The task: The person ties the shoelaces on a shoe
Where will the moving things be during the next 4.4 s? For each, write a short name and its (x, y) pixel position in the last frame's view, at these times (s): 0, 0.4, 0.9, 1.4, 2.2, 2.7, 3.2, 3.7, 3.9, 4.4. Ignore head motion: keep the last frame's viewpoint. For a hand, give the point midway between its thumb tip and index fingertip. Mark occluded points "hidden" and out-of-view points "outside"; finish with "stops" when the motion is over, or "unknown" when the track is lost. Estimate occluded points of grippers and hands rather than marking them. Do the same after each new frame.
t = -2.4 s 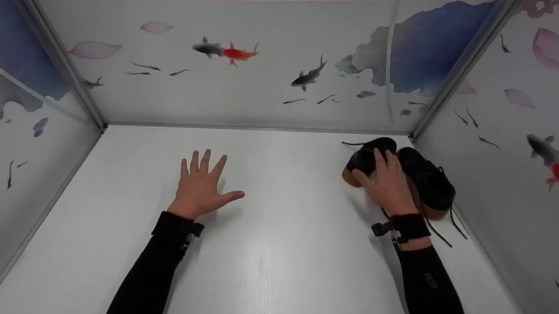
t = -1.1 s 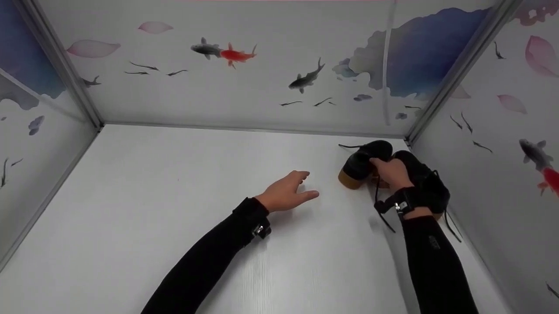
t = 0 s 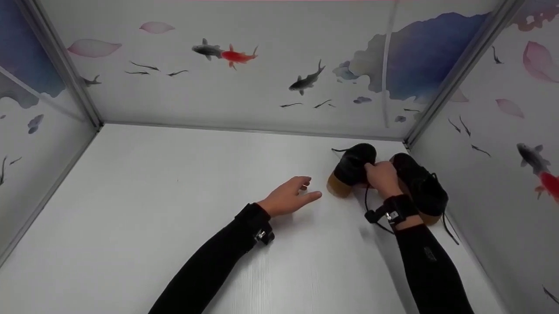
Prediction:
black lace-up shoe with tan sole: (352, 169) (322, 176) (293, 186) (276, 197) (269, 208) stops
left hand: (318, 187) (306, 179) (283, 182) (274, 188) (265, 204) (264, 208) (263, 208) (264, 208) (267, 205) (276, 199)
right hand: (374, 171) (340, 178) (309, 187) (293, 197) (286, 207) (286, 212) (286, 212) (286, 213) (288, 210) (297, 199)

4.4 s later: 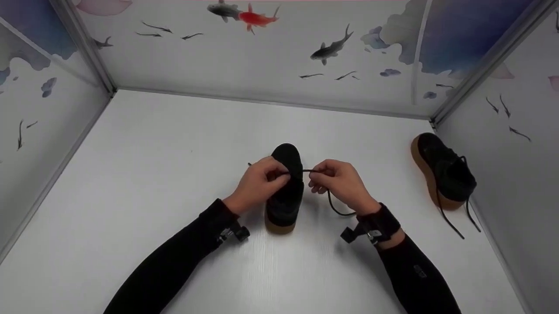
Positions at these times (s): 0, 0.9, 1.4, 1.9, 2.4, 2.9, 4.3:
left hand: (292, 177) (272, 155) (277, 158) (277, 156) (278, 154) (273, 144) (266, 115)
right hand: (314, 177) (327, 166) (327, 159) (330, 155) (333, 149) (326, 144) (341, 116)

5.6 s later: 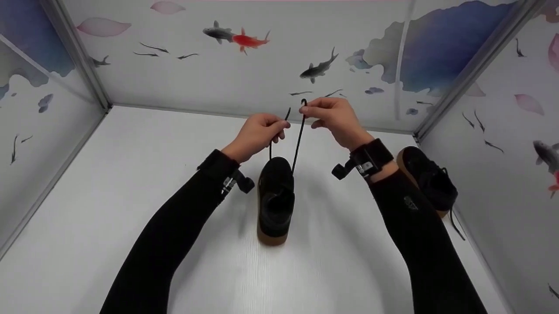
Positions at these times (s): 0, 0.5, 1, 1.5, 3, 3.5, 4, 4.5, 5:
right hand: (305, 113) (300, 113) (297, 113) (300, 120) (319, 133) (317, 137) (307, 149) (302, 160) (305, 162)

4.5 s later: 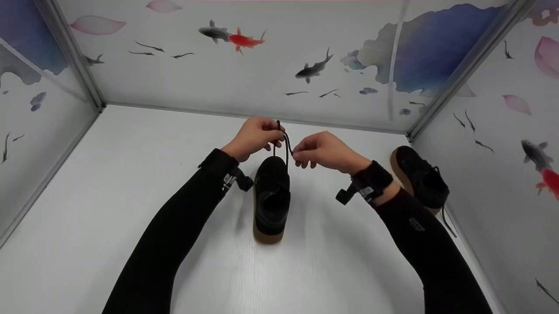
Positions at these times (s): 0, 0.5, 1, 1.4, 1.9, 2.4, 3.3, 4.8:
left hand: (288, 137) (287, 136) (289, 138) (290, 138) (278, 137) (254, 158) (249, 162) (242, 168)
right hand: (297, 159) (300, 160) (293, 165) (291, 162) (305, 162) (322, 168) (334, 160) (344, 173)

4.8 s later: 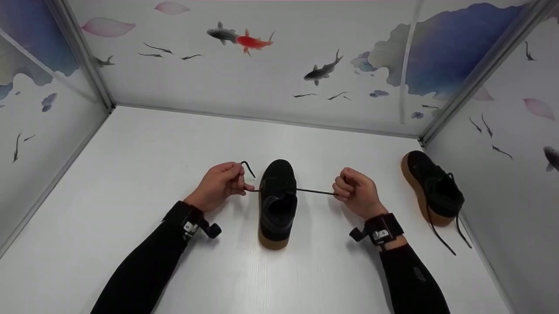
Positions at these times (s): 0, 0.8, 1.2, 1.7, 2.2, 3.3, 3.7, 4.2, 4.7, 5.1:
left hand: (247, 172) (252, 176) (263, 198) (267, 194) (264, 179) stops
right hand: (352, 178) (335, 169) (315, 185) (299, 189) (304, 183) (307, 179) (307, 176) (290, 159) (289, 175) (287, 182)

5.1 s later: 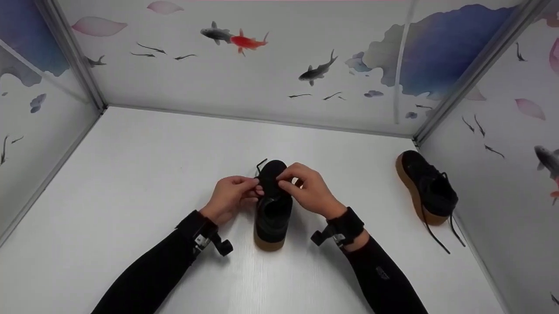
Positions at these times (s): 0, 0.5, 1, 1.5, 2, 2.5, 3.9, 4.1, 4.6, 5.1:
right hand: (282, 183) (277, 195) (277, 195) (280, 189) stops

